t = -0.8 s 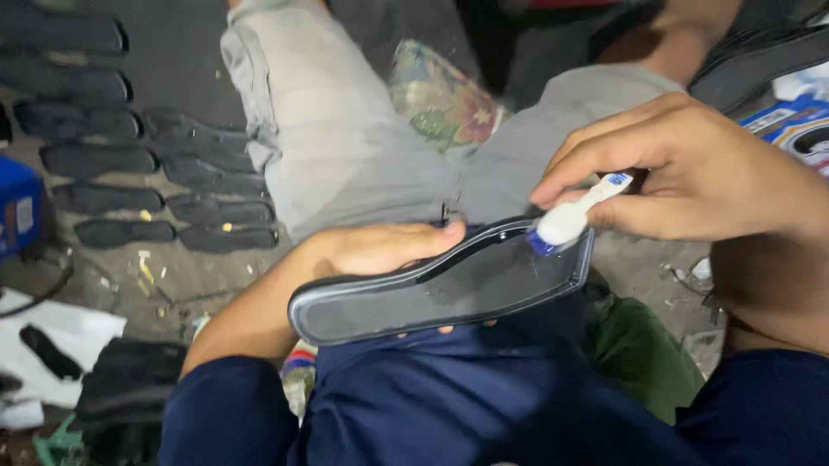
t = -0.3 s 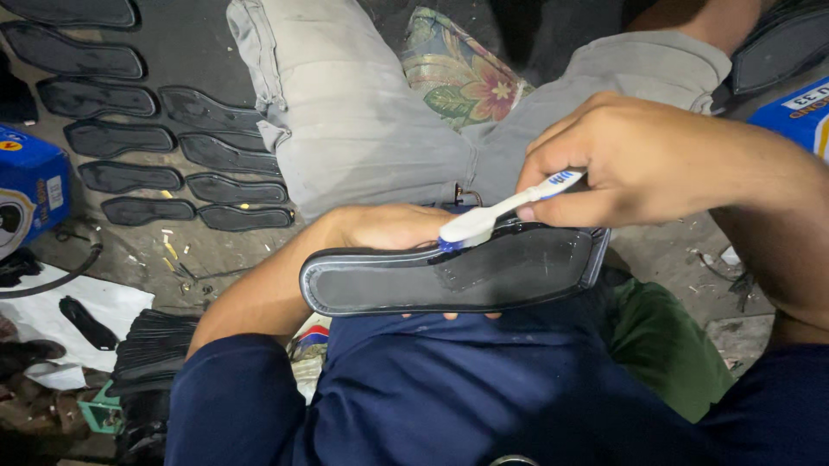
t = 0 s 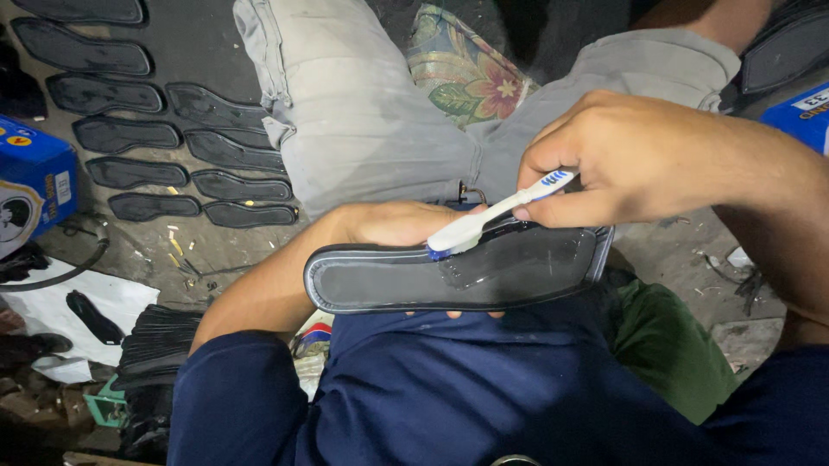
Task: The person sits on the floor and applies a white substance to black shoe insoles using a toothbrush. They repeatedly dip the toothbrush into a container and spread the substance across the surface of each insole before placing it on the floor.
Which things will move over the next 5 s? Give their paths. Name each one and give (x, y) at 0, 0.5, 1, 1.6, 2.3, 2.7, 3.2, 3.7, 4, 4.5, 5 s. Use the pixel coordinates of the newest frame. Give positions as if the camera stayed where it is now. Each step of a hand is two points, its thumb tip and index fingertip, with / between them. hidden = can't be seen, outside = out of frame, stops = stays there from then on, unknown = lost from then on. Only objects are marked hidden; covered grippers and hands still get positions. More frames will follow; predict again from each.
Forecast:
black shoe insole: (460, 272) (466, 264) (458, 124) (463, 70) (513, 65) (500, 49) (482, 27) (465, 21) (470, 21) (488, 40) (512, 65)
white and blue toothbrush: (503, 210) (586, 77) outside outside (585, 57) (566, 96) (552, 127) (543, 163) (538, 180) (532, 178) (546, 164)
left hand: (482, 222)/(501, 284) (476, 197)/(512, 265) (423, 113)/(491, 115) (416, 74)/(450, 24) (448, 109)/(500, 36) (439, 100)/(478, 22) (423, 76)/outside (407, 59)/outside (415, 52)/outside (437, 46)/outside (459, 56)/(532, 28)
right hand: (526, 225)/(524, 205) (576, 142)/(597, 121) (761, 101)/(828, 90) outside (601, 82)/(609, 61) (585, 102)/(590, 86) (574, 127)/(571, 115) (556, 158)/(562, 152) (548, 186)/(551, 167) (555, 185)/(546, 165) (566, 172)/(560, 147)

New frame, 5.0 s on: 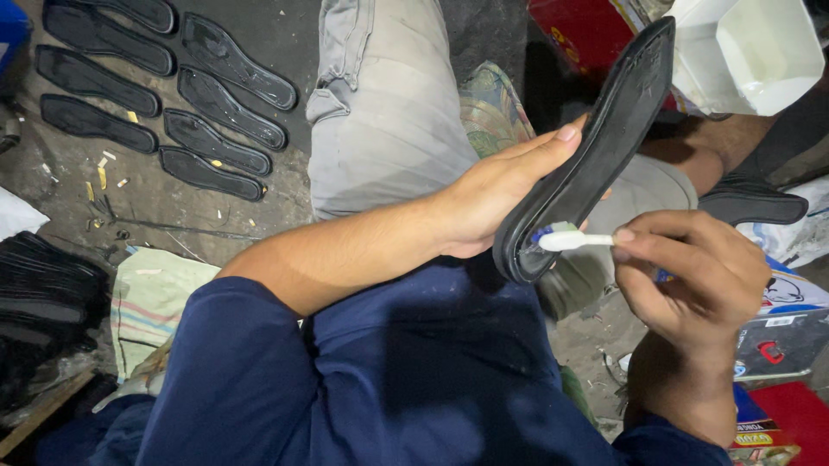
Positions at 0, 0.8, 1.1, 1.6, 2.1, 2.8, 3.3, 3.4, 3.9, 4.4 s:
black shoe insole: (598, 155) (593, 171) (596, 174) (574, 201) (610, 117) (640, 204) (615, 212) (615, 212) (572, 174) (583, 194)
white and blue toothbrush: (601, 239) (592, 246) (640, 281) outside (738, 210) (659, 210) (648, 224) (648, 224) (712, 135) (698, 139)
left hand: (570, 130)/(616, 136) (572, 135)/(608, 181) (576, 137)/(612, 201) (545, 134)/(590, 158) (541, 150)/outside (557, 253)/(610, 140) (556, 252)/(605, 117) (558, 252)/(606, 114) (586, 59)/outside (614, 82)/(663, 11)
right hand: (609, 252)/(624, 232) (610, 264)/(611, 240) (647, 284)/(663, 250) (719, 192)/(739, 135) (656, 209)/(690, 176) (665, 220)/(686, 210) (652, 230)/(675, 217) (656, 231)/(679, 218) (721, 154)/(749, 142) (709, 154)/(726, 147)

